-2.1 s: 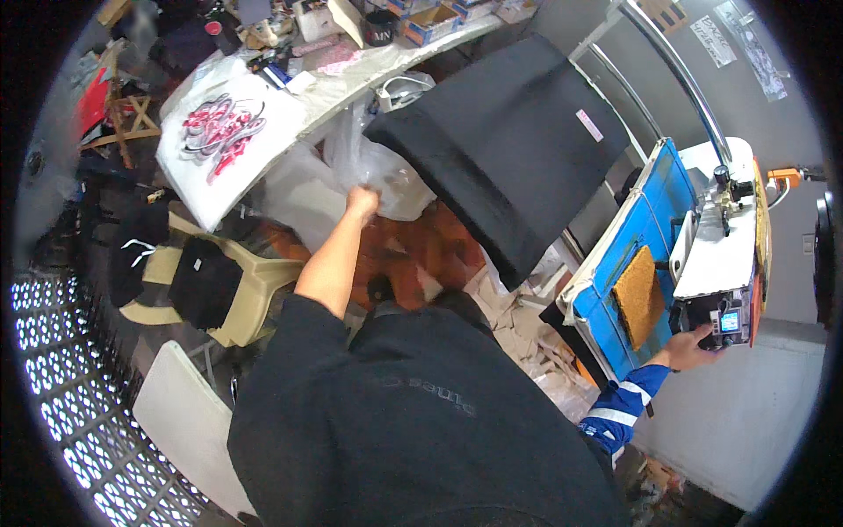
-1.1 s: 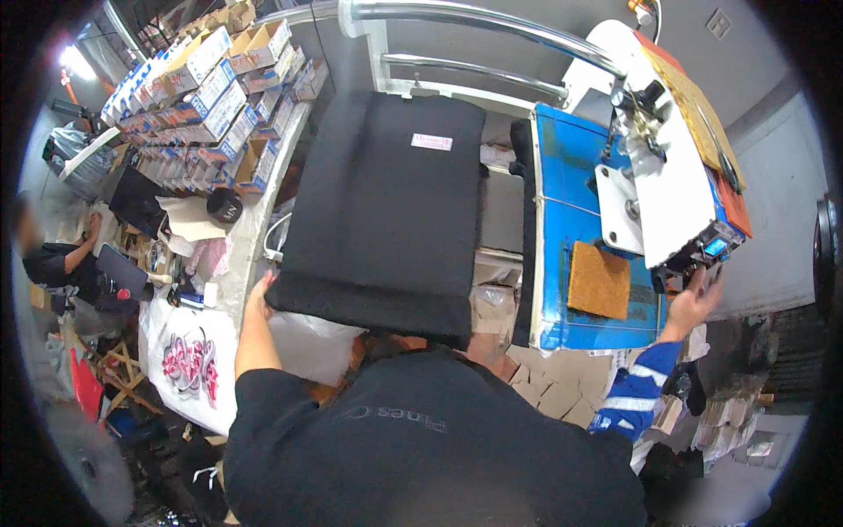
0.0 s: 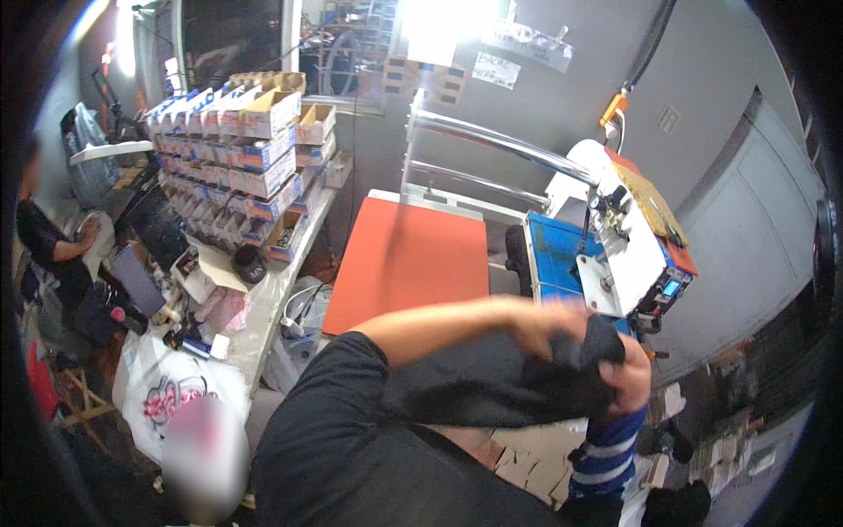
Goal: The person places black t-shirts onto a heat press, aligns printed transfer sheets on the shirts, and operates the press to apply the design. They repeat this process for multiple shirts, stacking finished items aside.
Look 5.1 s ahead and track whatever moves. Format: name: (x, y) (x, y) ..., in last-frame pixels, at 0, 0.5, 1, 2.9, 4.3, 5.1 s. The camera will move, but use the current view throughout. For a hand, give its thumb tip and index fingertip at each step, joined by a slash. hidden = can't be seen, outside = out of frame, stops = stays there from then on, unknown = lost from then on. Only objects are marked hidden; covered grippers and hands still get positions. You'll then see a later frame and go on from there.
black t-shirt: (514, 382) (514, 443) (477, 450) (415, 307) (412, 288) (412, 310)
left hand: (551, 360)/(578, 350) (454, 411)/(461, 400) (461, 437)/(481, 420) (278, 196)/(269, 194) (384, 317)/(391, 303) (391, 314)/(394, 308)
right hand: (606, 367)/(582, 351) (597, 448)/(588, 435) (503, 471)/(510, 461) (597, 264)/(594, 259) (445, 261)/(435, 246) (483, 464)/(482, 467)

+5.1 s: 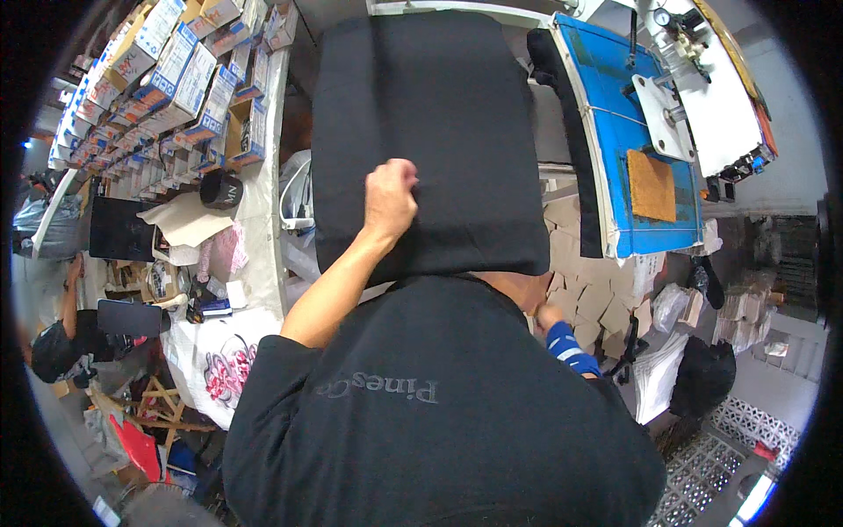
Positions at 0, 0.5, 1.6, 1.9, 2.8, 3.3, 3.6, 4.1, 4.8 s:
left hand: (405, 179)/(406, 171) (299, 213)/(307, 216) (318, 235)/(320, 232) (300, 221)/(314, 225) (338, 106)/(336, 86) (301, 107)/(298, 93) (336, 101)/(333, 82) (289, 142)/(283, 140) (362, 152)/(352, 137)
right hand: (539, 311)/(538, 314) (552, 250)/(556, 248) (559, 252)/(565, 258) (552, 222)/(548, 221) (505, 186)/(520, 164) (502, 185)/(517, 165) (504, 182)/(518, 163) (532, 185)/(537, 177) (503, 159)/(513, 141)

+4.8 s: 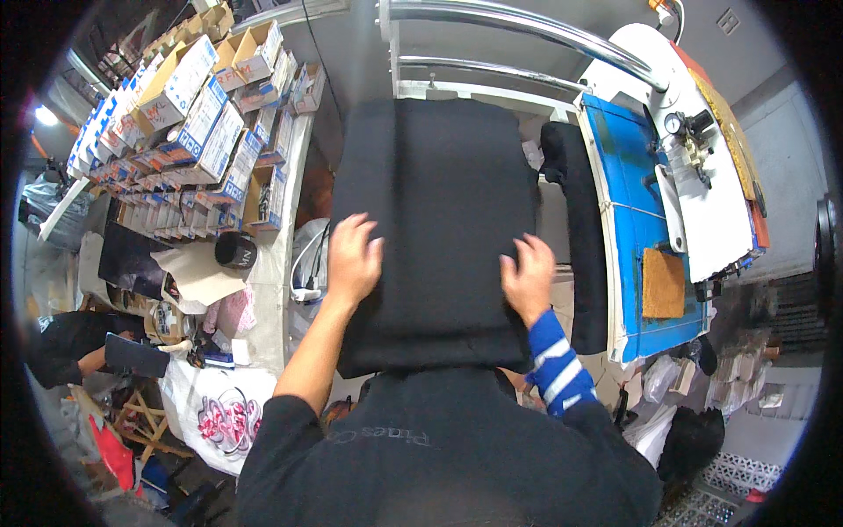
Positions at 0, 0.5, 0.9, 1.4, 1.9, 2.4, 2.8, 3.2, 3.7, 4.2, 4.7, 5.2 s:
black t-shirt: (437, 231) (433, 226) (428, 232) (432, 223) (430, 229) (426, 231) (430, 228) (432, 229) (428, 230) (429, 229) (430, 230) (432, 249)
left hand: (376, 244)/(368, 228) (396, 133)/(386, 114) (345, 117)/(335, 120) (420, 123)/(419, 116) (336, 132)/(346, 145) (321, 135)/(322, 140) (325, 139)/(324, 146) (328, 141)/(329, 149) (319, 134)/(319, 140) (338, 147)/(338, 153) (330, 302)/(338, 302) (325, 317)/(333, 317)
right hand: (507, 261)/(518, 244) (463, 130)/(469, 116) (513, 125)/(518, 131) (452, 129)/(460, 118) (519, 136)/(506, 145) (525, 141)/(522, 146) (523, 154)/(519, 177) (541, 141)/(543, 142) (537, 146)/(550, 151) (519, 155)/(532, 159) (542, 288)/(526, 294) (558, 311)/(548, 309)

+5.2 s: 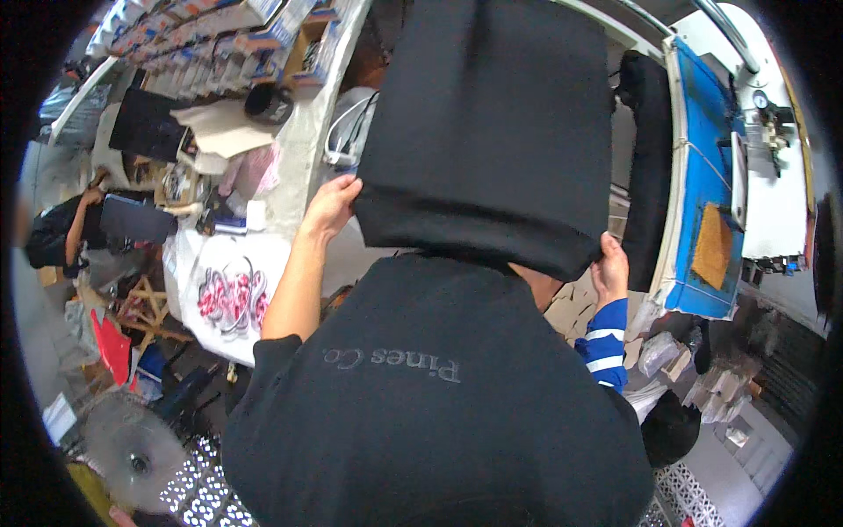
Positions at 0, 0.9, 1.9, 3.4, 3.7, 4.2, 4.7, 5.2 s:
black t-shirt: (490, 132) (494, 127) (497, 106) (486, 119) (488, 118) (487, 123) (492, 129) (491, 106)
left hand: (359, 181)/(368, 183) (364, 180)/(378, 177) (472, 93)/(475, 67) (399, 8)/(394, 16) (395, 22)/(393, 27) (360, 185)/(369, 182) (357, 177)/(368, 166) (317, 238)/(307, 235)
right hand: (605, 234)/(595, 230) (584, 225)/(570, 221) (550, 102)/(566, 84) (610, 70)/(609, 78) (607, 80)/(610, 87) (599, 229)/(590, 229) (597, 226)/(586, 217) (625, 202)/(629, 200)

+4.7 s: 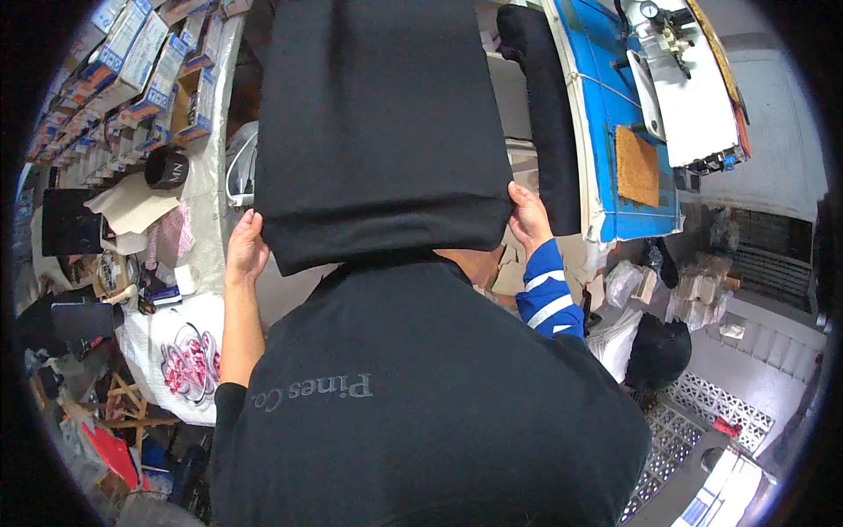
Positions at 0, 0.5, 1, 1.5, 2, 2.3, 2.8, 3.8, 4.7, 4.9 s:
black t-shirt: (379, 125) (382, 93) stops
transfer sheet with pink microscope print: (188, 362) (188, 362) (188, 362) (188, 362) (190, 373) (192, 388) (280, 154) (387, 141) (380, 106) (378, 101)
left hand: (261, 213)/(270, 200) (246, 284)/(237, 284) (238, 308)/(217, 315) (242, 303)/(226, 307) (202, 349)/(203, 354) (169, 445)/(169, 444) (394, 241)/(385, 212) (370, 25)/(390, 13) (285, 174)/(280, 160) (318, 175)/(311, 144)
right hand: (511, 185)/(498, 181) (533, 153)/(537, 151) (437, 142)/(442, 118) (431, 148)/(437, 124) (428, 155)/(431, 131) (431, 149)/(431, 133) (348, 168)/(339, 157) (461, 190)/(460, 187) (468, 143)/(483, 128) (446, 178)/(462, 144)

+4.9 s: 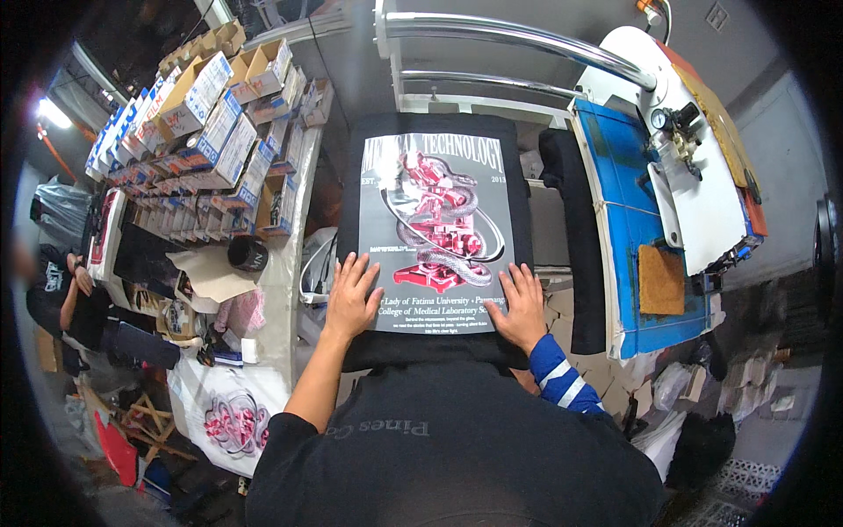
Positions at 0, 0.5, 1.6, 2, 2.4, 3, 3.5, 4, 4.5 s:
left hand: (381, 292)/(376, 265) (380, 293)/(375, 264) (375, 293)/(372, 268) (376, 294)/(372, 269) (376, 294)/(373, 269) (373, 264)/(368, 253) (345, 153)/(363, 163) (331, 152)/(329, 154) (330, 151)/(329, 151)
right hand: (489, 304)/(504, 274) (491, 298)/(503, 272) (488, 289)/(500, 259) (490, 290)/(502, 259) (490, 290)/(501, 260) (504, 249)/(512, 241) (518, 153)/(507, 157) (531, 147)/(529, 148) (534, 148)/(533, 148)

